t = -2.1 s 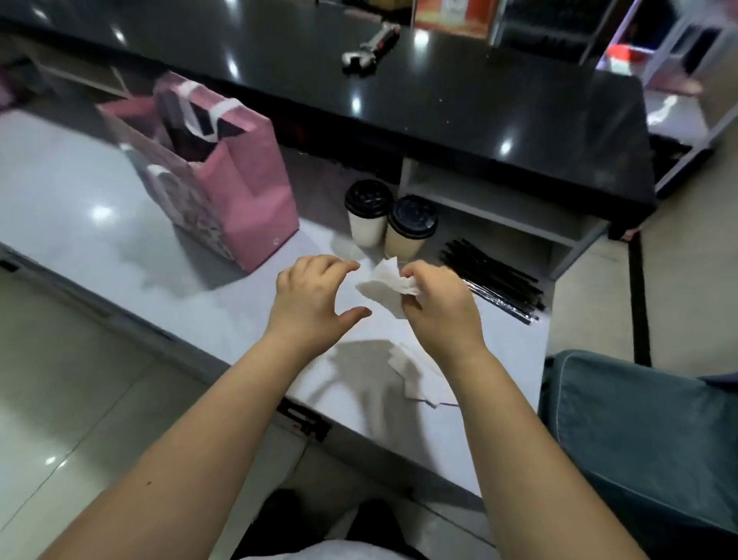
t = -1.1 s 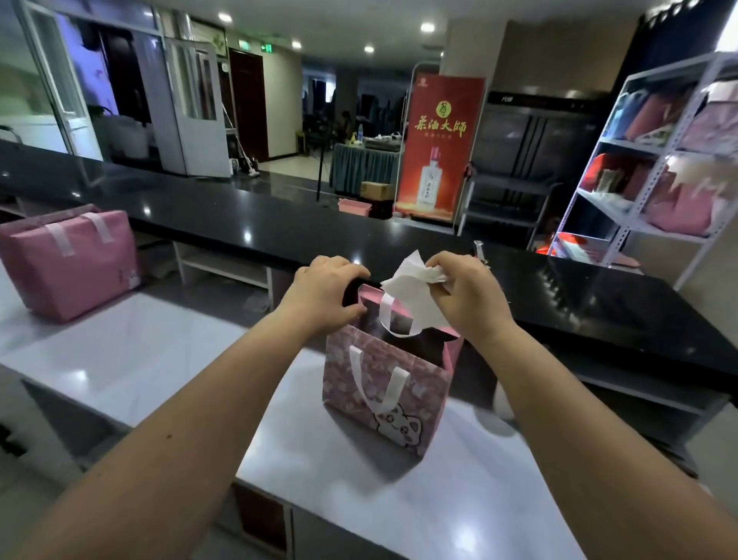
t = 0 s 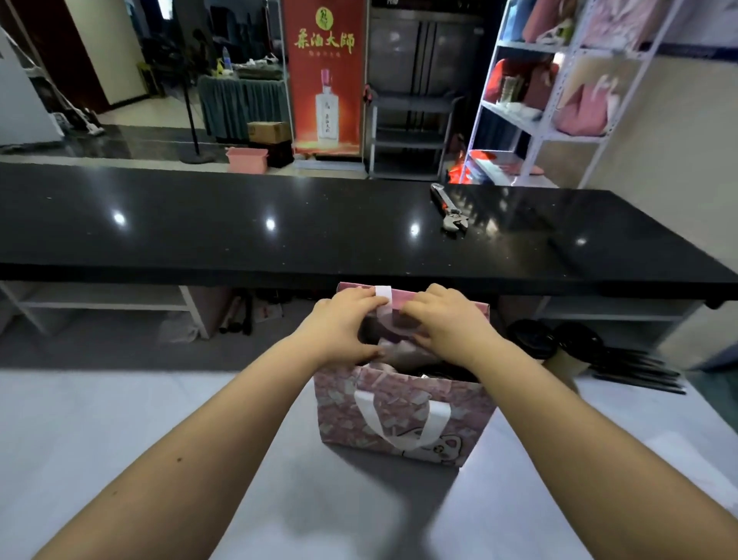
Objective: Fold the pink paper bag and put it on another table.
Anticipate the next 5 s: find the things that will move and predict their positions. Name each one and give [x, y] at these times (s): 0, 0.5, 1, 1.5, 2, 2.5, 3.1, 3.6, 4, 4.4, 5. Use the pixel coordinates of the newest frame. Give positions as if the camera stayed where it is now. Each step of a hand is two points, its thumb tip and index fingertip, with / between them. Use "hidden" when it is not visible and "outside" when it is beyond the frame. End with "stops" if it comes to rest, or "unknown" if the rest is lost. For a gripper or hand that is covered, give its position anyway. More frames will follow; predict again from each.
pink cat-print bag with white handles: [401, 393] [399, 384] [401, 380] [401, 382] [401, 383] [403, 370] [395, 384] stops
left hand: [382, 345]/[385, 293] [347, 377]/[341, 337] [345, 387]/[348, 366] [344, 408]/[341, 383] [345, 355]/[348, 346] [358, 338]/[354, 327] [345, 335]/[330, 326] [358, 304]/[377, 283] [345, 292]/[357, 283] [350, 286]/[342, 288] [315, 315]/[307, 310]
right hand: [422, 337]/[414, 321] [489, 376]/[480, 360] [466, 388]/[462, 377] [454, 411]/[459, 396] [466, 364]/[464, 355] [462, 330]/[463, 332] [462, 343]/[476, 315] [445, 314]/[433, 289] [454, 304]/[452, 296] [458, 289]/[462, 292] [490, 342]/[482, 345]

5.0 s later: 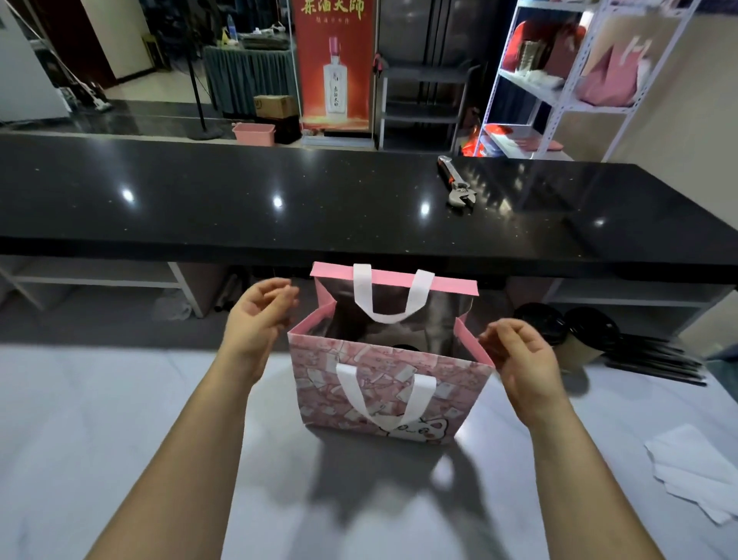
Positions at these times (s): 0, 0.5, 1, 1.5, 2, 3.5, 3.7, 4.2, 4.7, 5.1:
left hand: [300, 294]/[295, 288] [329, 344]/[330, 338] [337, 328]/[336, 315] [336, 320]/[319, 306] [338, 315]/[335, 298] [329, 323]/[331, 307] [326, 326]/[326, 306] [330, 332]/[321, 314] [319, 314]/[327, 307] [389, 305]/[391, 295]
right hand: [491, 326]/[483, 330] [460, 347]/[455, 341] [450, 327]/[447, 319] [454, 331]/[461, 310] [434, 328]/[406, 294] [458, 339]/[459, 325] [455, 335]/[465, 322] [455, 332]/[458, 320] [461, 310]/[446, 311] [405, 307]/[401, 300]

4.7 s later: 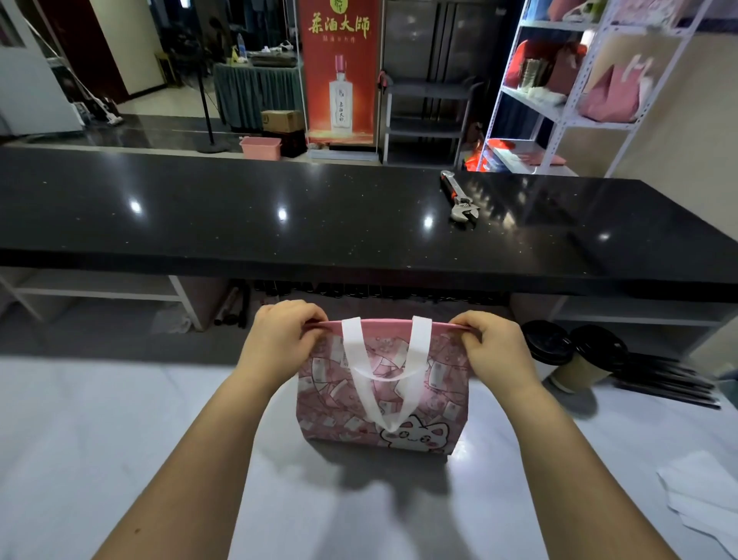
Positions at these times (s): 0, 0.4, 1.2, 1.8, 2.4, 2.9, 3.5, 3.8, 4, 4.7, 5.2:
pink cat-print bag with white handles: [384, 387] [391, 393] [388, 397] [360, 384] [322, 386] [314, 381] [348, 371] [353, 382] [349, 392] stops
left hand: [318, 331]/[326, 323] [389, 322]/[392, 312] [342, 325]/[348, 322] [307, 342]/[293, 326] [314, 462]/[289, 421] [304, 452]/[285, 444] [388, 467]/[379, 450] [370, 387]/[364, 377] [397, 318]/[402, 305] [408, 354]/[415, 348] [407, 358]/[413, 355]
right hand: [463, 329]/[448, 329] [406, 325]/[402, 317] [444, 326]/[435, 329] [425, 350]/[417, 344] [361, 449]/[365, 393] [349, 439]/[361, 419] [422, 388]/[425, 370] [438, 357]/[438, 359] [418, 383]/[422, 379] [425, 362]/[425, 365] [432, 355]/[430, 354]

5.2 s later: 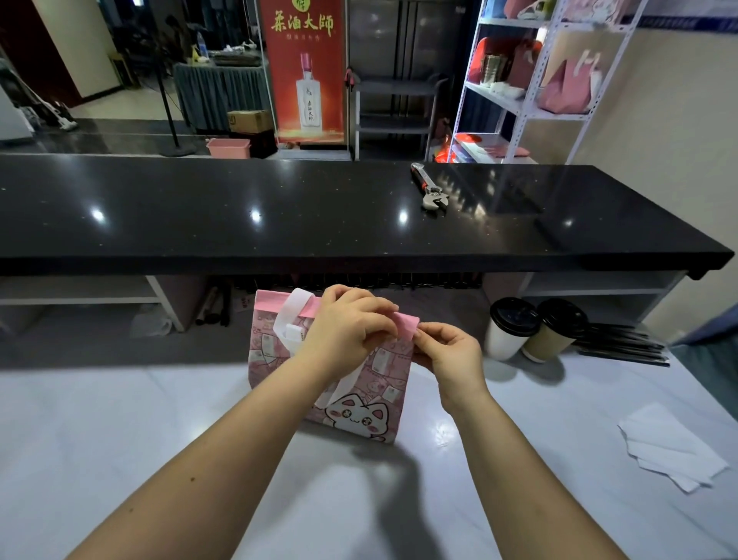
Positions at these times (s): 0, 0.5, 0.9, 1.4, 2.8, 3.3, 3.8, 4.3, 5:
pink cat-print bag with white handles: [337, 372] [337, 372] [352, 369] [350, 372] [361, 369] [360, 376] [153, 415] hidden hidden
left hand: [389, 336]/[393, 333] [395, 340]/[400, 335] [302, 307]/[303, 287] [294, 317]/[287, 319] [286, 402]/[281, 395] [284, 427]/[281, 423] [47, 559]/[33, 544] unknown
right hand: [411, 332]/[410, 331] [410, 327]/[402, 332] [426, 318]/[424, 317] [392, 322]/[402, 315] [424, 396]/[426, 385] [423, 400]/[424, 393] [268, 391]/[252, 375] outside unknown

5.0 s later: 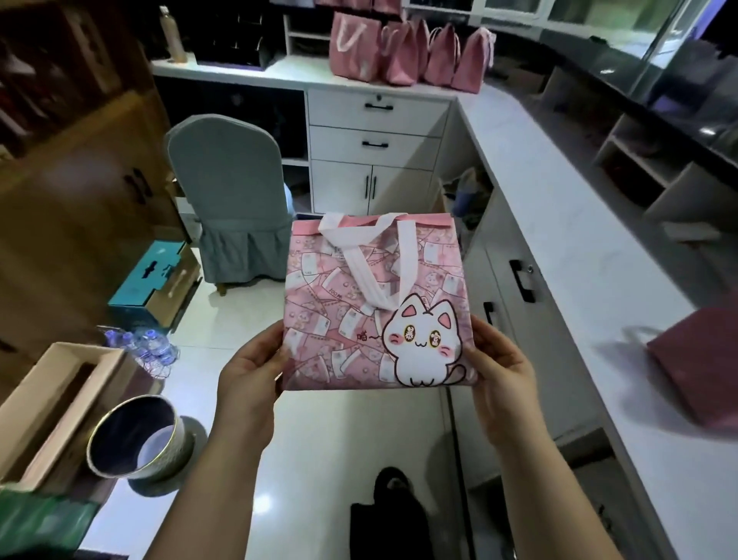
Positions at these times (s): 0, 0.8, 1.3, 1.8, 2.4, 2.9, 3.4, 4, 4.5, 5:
pink cat-print bag with white handles: [377, 303] outside outside outside outside outside outside outside outside outside
left hand: [293, 347]/[290, 319] [331, 35]/[333, 13] outside outside outside outside outside outside [415, 1]/outside outside
right hand: [463, 346]/[466, 320] [434, 43]/[437, 31] outside outside outside outside [430, 2]/outside outside [431, 3]/outside [424, 4]/[427, 2]

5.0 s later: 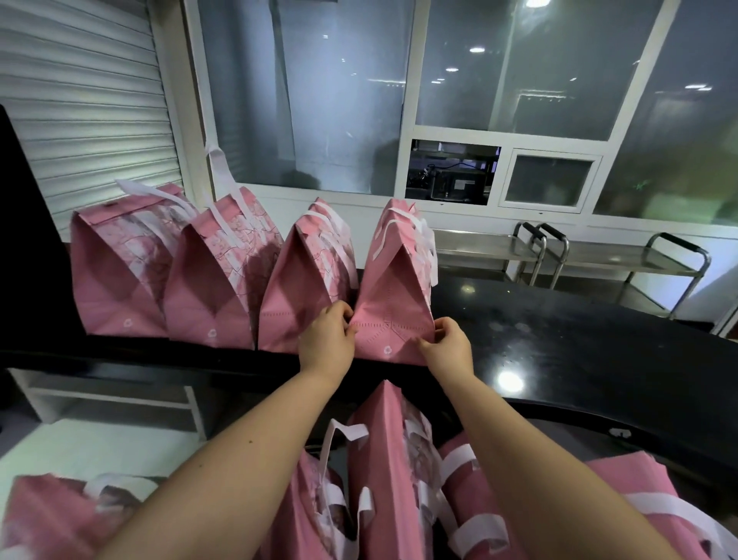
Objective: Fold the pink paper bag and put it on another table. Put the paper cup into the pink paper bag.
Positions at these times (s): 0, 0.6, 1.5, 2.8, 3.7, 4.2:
pink cat-print bag with white handles: [395, 286] [379, 274] hidden hidden hidden hidden
left hand: [355, 324]/[351, 317] [448, 341]/[459, 308] unknown
right hand: [417, 339]/[425, 333] [504, 347]/[507, 312] unknown

